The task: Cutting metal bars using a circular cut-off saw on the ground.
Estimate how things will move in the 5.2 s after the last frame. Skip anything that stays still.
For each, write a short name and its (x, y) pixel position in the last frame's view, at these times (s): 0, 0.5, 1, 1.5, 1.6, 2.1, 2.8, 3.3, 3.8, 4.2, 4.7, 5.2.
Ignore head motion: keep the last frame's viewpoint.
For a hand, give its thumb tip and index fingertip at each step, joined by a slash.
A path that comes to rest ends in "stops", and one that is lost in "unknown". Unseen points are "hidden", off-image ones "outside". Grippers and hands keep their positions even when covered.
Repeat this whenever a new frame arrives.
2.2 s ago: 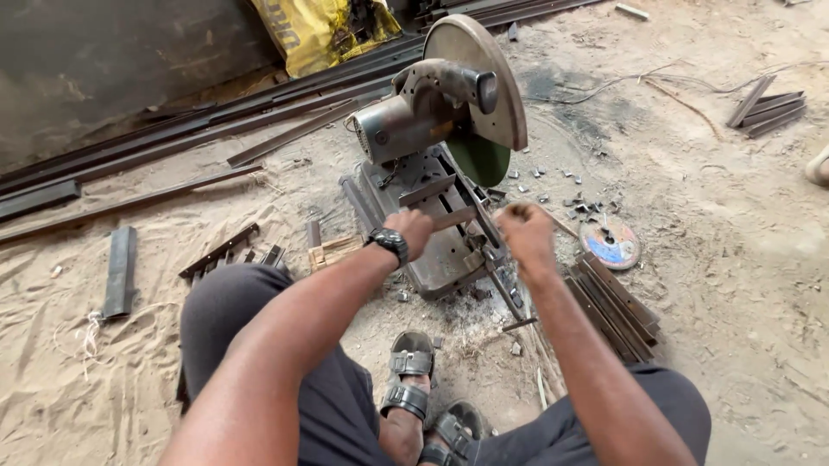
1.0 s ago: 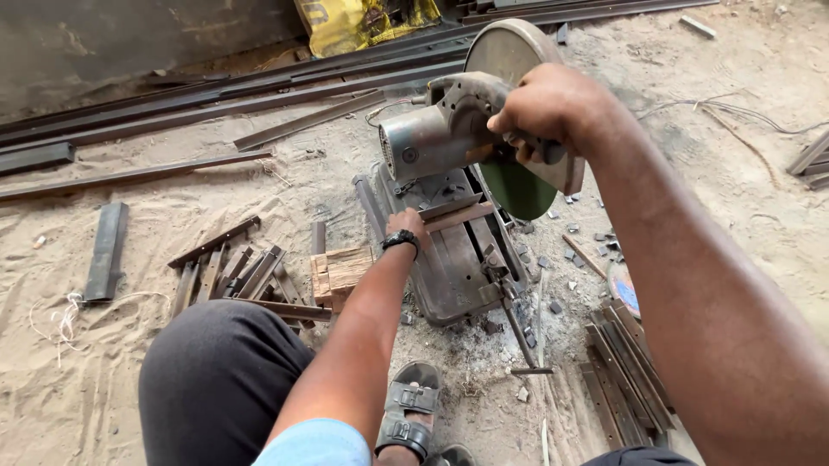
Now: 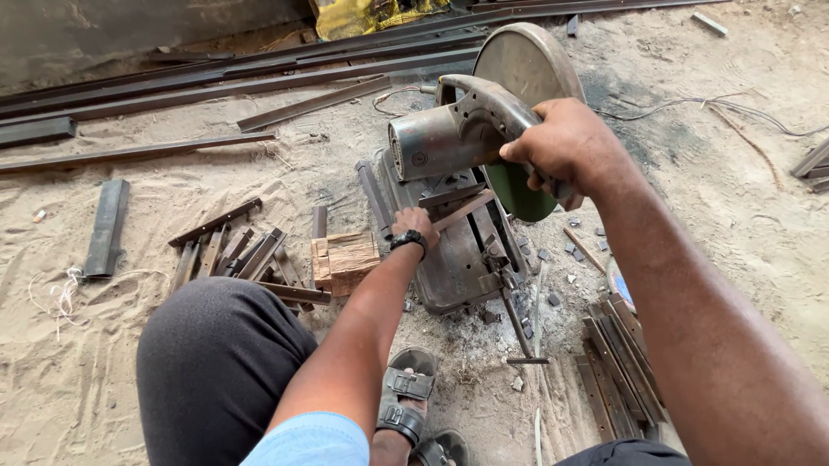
circular cut-off saw: (477, 140) (477, 136) (472, 132) (475, 139) (473, 141) (473, 152) (473, 160) (472, 163) stops
short rusty angle bar with holes: (456, 215) (462, 220) (449, 208) (448, 207) (449, 209) (446, 207) (446, 207) (444, 209) (441, 210) stops
left hand: (432, 230)/(418, 215) (441, 237)/(425, 221) (425, 225)/(420, 218) (423, 226)/(408, 215) (423, 224)/(409, 215) (425, 220)/(416, 213) (421, 220)/(417, 214) (421, 212)/(418, 204) (418, 213)/(416, 207) stops
right hand: (509, 151)/(521, 145) (504, 140)/(518, 136) (499, 144)/(511, 137) (500, 152)/(514, 148) (504, 156)/(516, 150) (519, 203)/(514, 174) (518, 227)/(513, 186) (511, 231)/(510, 189) stops

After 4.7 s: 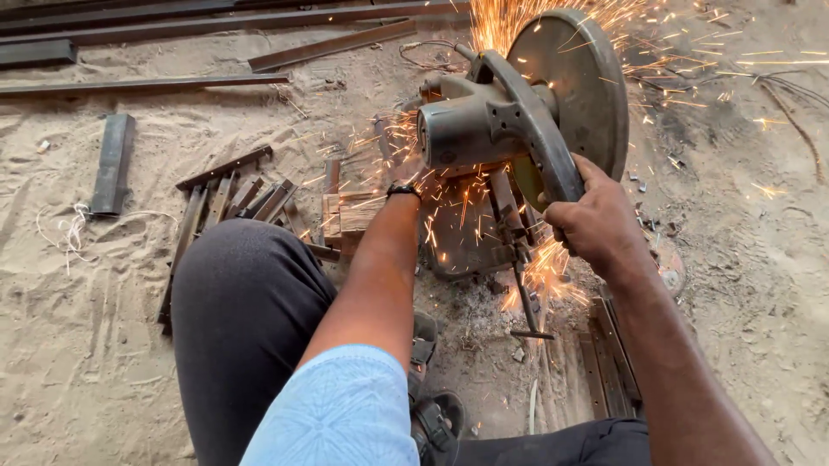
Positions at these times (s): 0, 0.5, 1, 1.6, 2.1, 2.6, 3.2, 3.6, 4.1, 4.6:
circular cut-off saw: (508, 129) (505, 132) (508, 130) (506, 132) (508, 133) (500, 132) (506, 128) (518, 85) (521, 89) (519, 95)
short rusty angle bar with holes: (459, 173) (456, 178) (462, 175) (458, 179) (462, 177) (455, 177) (461, 175) (476, 182) (483, 194) (461, 194)
left hand: (442, 185)/(432, 175) (439, 184)/(433, 180) (441, 185)/(436, 179) (441, 190)/(443, 182) (442, 188)/(438, 183) (439, 187)/(435, 171) (442, 184)/(435, 170) (463, 205)/(446, 170) (473, 204)/(473, 201) (463, 191)/(460, 193)
right hand: (548, 214)/(555, 162) (545, 215)/(556, 164) (549, 215)/(551, 166) (548, 217)/(556, 167) (546, 216)/(551, 170) (540, 219)/(549, 168) (553, 199)/(559, 156) (549, 51)/(560, 57) (537, 41)/(559, 47) (535, 73)/(551, 77)

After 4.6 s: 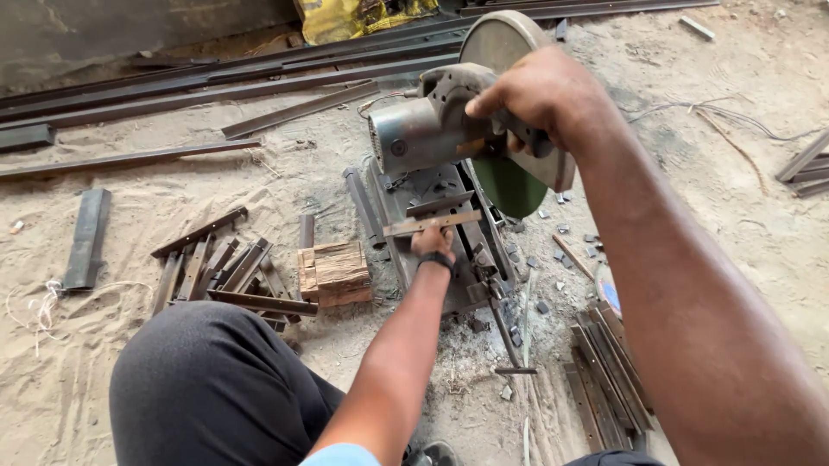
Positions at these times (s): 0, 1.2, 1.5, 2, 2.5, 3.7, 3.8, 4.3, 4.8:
circular cut-off saw: (461, 132) (473, 171) (476, 167) (463, 175) (466, 176) (464, 168) (463, 168) (467, 167) (469, 167)
left hand: (434, 221)/(431, 223) (450, 216)/(448, 227) (453, 207)/(450, 218) (482, 187)/(473, 196) (472, 215)/(462, 220) (435, 259)/(426, 260) (442, 248)/(432, 249) (462, 222)/(453, 222) (458, 232)/(450, 224)
right hand: (472, 112)/(488, 114) (519, 251)/(514, 233) (521, 251)/(514, 228) (509, 246)/(502, 220) (508, 244)/(504, 229) (506, 242)/(500, 215) (506, 243)/(501, 214) (514, 243)/(505, 211) (516, 244)/(511, 219)

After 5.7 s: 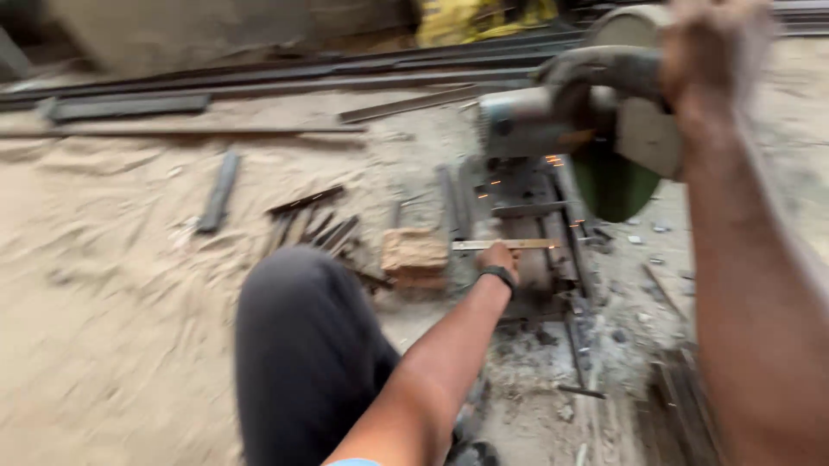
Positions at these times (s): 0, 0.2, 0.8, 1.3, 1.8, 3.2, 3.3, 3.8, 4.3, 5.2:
circular cut-off saw: (576, 127) (584, 136) (584, 136) (584, 136) (584, 136) (584, 136) (584, 136) (584, 136) (584, 136) (582, 110)
short rusty angle bar with holes: (505, 245) (442, 230) hidden hidden (329, 189) stops
short rusty angle bar with holes: hidden hidden (650, 373) (650, 361) (610, 319) (571, 285) (541, 269) (505, 219) (504, 219) (546, 214)
left hand: (492, 242)/(495, 239) (418, 227)/(424, 231) (407, 38)/(417, 66) (503, 134)/(494, 131) (564, 294)/(584, 284) (559, 274)/(559, 267) (532, 252)/(528, 248) (484, 218)/(483, 217) (493, 216)/(495, 215) (532, 225)/(541, 208)
right hand: (687, 7)/(679, 21) (732, 157)/(717, 167) (659, 378)/(669, 377) (659, 360)/(661, 362) (622, 325)/(619, 321) (716, 330)/(757, 326) (740, 324)/(792, 316) outside (705, 137)/(770, 36) (630, 96)/(654, 91)

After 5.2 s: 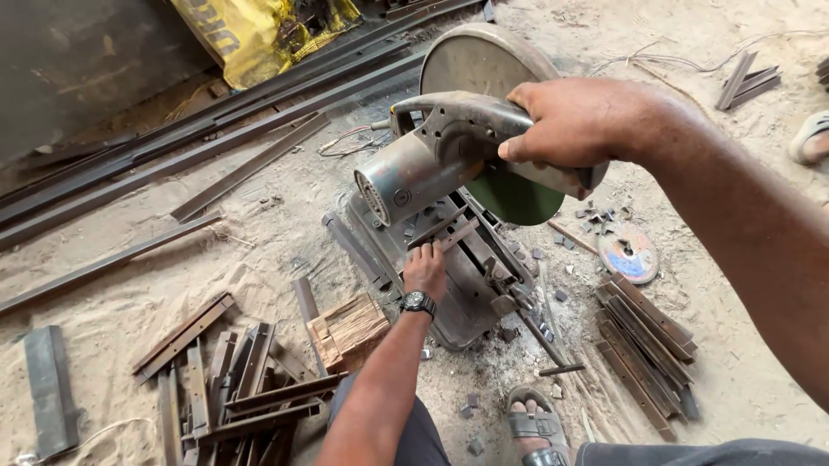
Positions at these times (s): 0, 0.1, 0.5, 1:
circular cut-off saw: (447, 162) (446, 161) (456, 169) (471, 174)
left hand: (435, 260)/(435, 240) (438, 256)/(438, 236) (429, 249)/(422, 230) (419, 247)/(411, 252)
right hand: (501, 152)/(516, 134) (501, 151)/(514, 126) (515, 149)/(530, 137) (523, 157)/(541, 165)

